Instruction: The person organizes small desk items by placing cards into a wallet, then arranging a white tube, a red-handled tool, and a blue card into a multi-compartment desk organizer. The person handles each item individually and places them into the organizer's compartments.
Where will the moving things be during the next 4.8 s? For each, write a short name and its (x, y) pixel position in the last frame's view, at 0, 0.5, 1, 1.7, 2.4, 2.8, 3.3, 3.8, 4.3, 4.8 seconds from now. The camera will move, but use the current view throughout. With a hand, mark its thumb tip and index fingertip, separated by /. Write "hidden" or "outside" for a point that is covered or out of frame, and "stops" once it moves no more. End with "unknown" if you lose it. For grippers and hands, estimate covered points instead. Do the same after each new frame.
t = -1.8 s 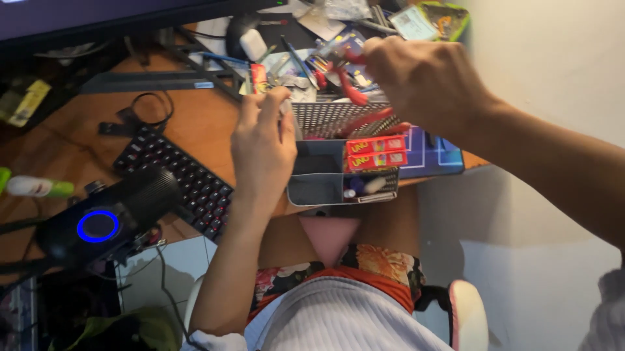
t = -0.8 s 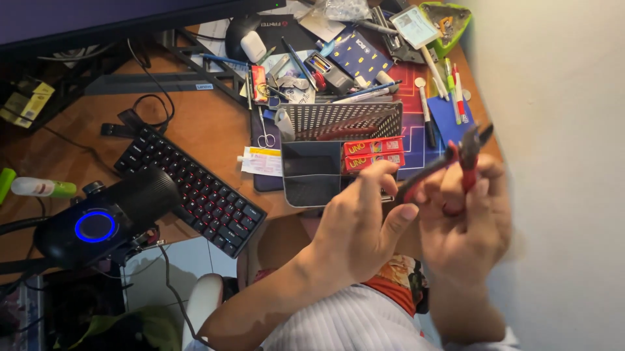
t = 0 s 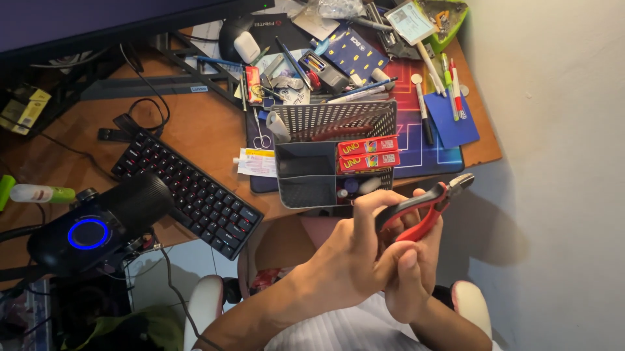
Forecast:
red and black handled cutters: (428, 205) (315, 128) (308, 120) hidden hidden hidden hidden hidden (317, 124) (316, 127)
left hand: (409, 245)/(398, 202) (287, 171)/(260, 126) (268, 140)/(292, 100) (298, 128)/(321, 117) (312, 132)/(331, 125) (308, 132)/(332, 123) (307, 136)/(332, 121) (300, 134)/(324, 113) (295, 125)/(315, 105) (297, 130)/(321, 106)
right hand: (412, 251)/(422, 193) (465, 216)/(445, 188) (420, 130)/(408, 122) (381, 123)/(404, 151) (374, 128)/(383, 138) (342, 116)/(361, 138) (316, 155)/(358, 154) (306, 167)/(342, 160) (328, 124)/(347, 135) (301, 141)/(340, 144)

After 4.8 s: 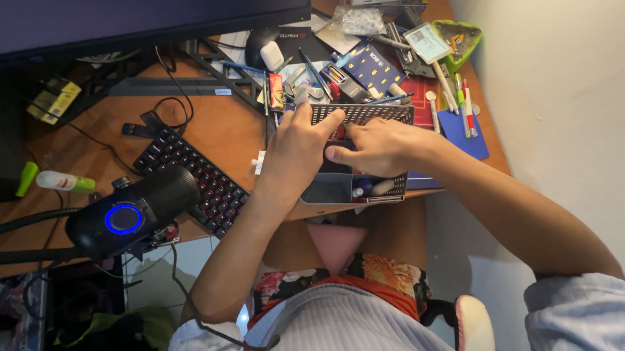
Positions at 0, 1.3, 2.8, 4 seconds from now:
red and black handled cutters: (338, 132) hidden hidden (433, 157)
left hand: (320, 134)/(345, 112) (339, 131)/(333, 121) (401, 103)/(401, 112) (346, 91)/(351, 91)
right hand: (325, 144)/(358, 150) (346, 159)/(355, 155) (424, 136)/(427, 134) (336, 152)/(387, 165)

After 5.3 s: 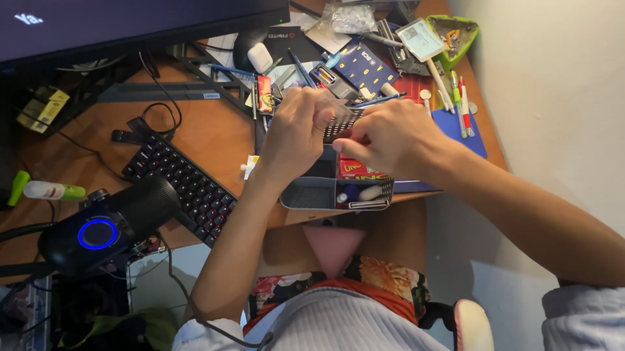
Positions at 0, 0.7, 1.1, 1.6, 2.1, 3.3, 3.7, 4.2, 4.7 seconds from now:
red and black handled cutters: (429, 156) (429, 156) (429, 156) (429, 156) (429, 156) (429, 156) (429, 156) (421, 149) (492, 125)
worn dull-red handled pliers: hidden (369, 141) (365, 125) (330, 125) (306, 128) (317, 142) stops
clear plastic ruler: (334, 111) (311, 99) (294, 100) (301, 106) (288, 100) (322, 95) (368, 131) stops
white tube: (299, 132) (299, 132) (299, 132) (296, 137) hidden hidden (297, 155) stops
left hand: (330, 109)/(328, 109) (293, 97)/(287, 98) (287, 104)/(275, 90) (288, 138)/(280, 130) (287, 111)/(282, 105) (338, 113)/(328, 76) (304, 118)/(293, 97) (300, 137)/(297, 141) (288, 134)/(294, 127)
right hand: (344, 146)/(361, 147) (390, 149)/(393, 138) (381, 122)/(383, 120) (325, 104)/(317, 99) (314, 112)/(298, 91) (414, 167)/(430, 141) (419, 150)/(419, 131) (417, 166)/(425, 157) (491, 134)/(490, 131)

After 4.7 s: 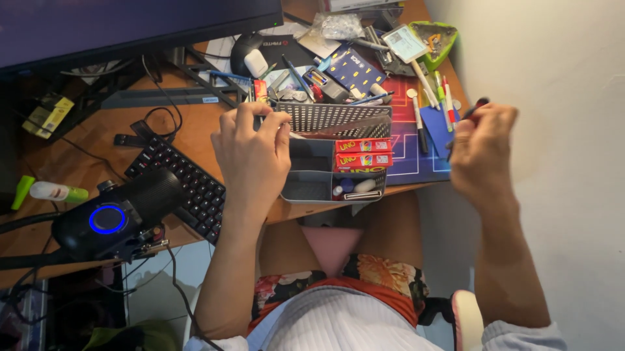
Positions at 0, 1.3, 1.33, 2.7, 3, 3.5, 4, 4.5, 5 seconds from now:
red and black handled cutters: (471, 117) hidden hidden (305, 114) (301, 125) (301, 132) (308, 134) (307, 133) (312, 131)
white tube: (296, 137) (276, 123) (276, 123) hidden hidden hidden hidden hidden hidden
left hand: (283, 127)/(288, 121) (290, 133)/(277, 110) (290, 131)/(278, 111) (290, 124)/(283, 125) (289, 127)/(285, 126) (291, 128)/(287, 127) (299, 128)/(292, 119) (300, 137)/(299, 126) (300, 137)/(303, 125)
right hand: (468, 122)/(468, 120) (279, 116)/(282, 109) (280, 115)/(282, 109) (311, 155)/(328, 135) (312, 168)/(324, 137) (304, 180)/(333, 156) (303, 157)/(331, 161) (302, 152)/(321, 152) (315, 161)/(338, 152)

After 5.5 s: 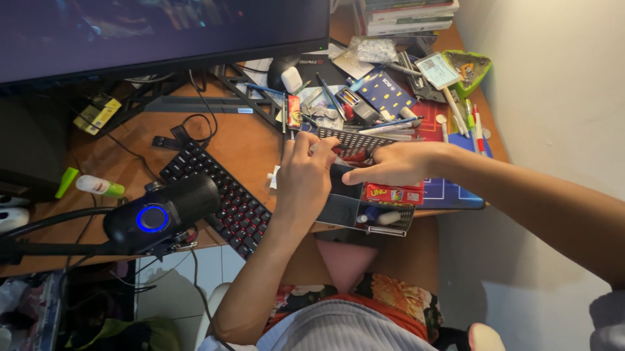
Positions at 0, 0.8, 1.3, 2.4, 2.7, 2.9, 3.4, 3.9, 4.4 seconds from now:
worn dull-red handled pliers: hidden hidden (403, 125) (382, 100) (383, 96) (382, 114) (344, 153) (372, 191) hidden
gray mesh desk organizer: (362, 182) (371, 203) (371, 196) (371, 196) (373, 191) (398, 199) (439, 216) (382, 198) (377, 216)
white tube: hidden hidden hidden hidden hidden (354, 172) (395, 190) hidden hidden
left hand: (333, 156)/(334, 147) (379, 181)/(374, 170) (373, 128)/(371, 128) (359, 111)/(356, 108) (358, 104)/(355, 105) (357, 124)/(349, 119) (312, 163)/(312, 155) (364, 180)/(356, 189) (363, 169)/(365, 168)
right hand: (343, 178)/(375, 177) (390, 162)/(416, 185) (481, 247)/(498, 270) (365, 256)/(395, 223) (379, 237)/(404, 230) (405, 249)/(433, 252) (446, 266)/(478, 261) (393, 243)/(415, 235) (393, 264)/(408, 257)

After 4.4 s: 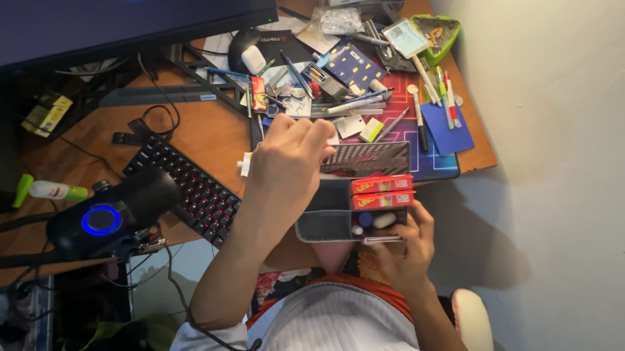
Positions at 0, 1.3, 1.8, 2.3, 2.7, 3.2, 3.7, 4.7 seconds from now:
gray mesh desk organizer: (352, 193) (336, 174) stops
blue card: (448, 129) (448, 129) (448, 129) (448, 129) (448, 129) (448, 129) (441, 126) (339, 240)
left hand: (327, 144)/(327, 142) (354, 303)/(397, 281) outside outside (392, 337)/(383, 330) (332, 296)/(318, 316) (345, 310)/(334, 327) (296, 235)/(324, 230)
right hand: (371, 240)/(386, 231) (402, 229)/(419, 213) (430, 297)/(433, 266) (435, 289)/(442, 260) (450, 147)/(453, 144) (456, 154)/(457, 153) (435, 145)/(454, 134) (377, 248)/(364, 240)

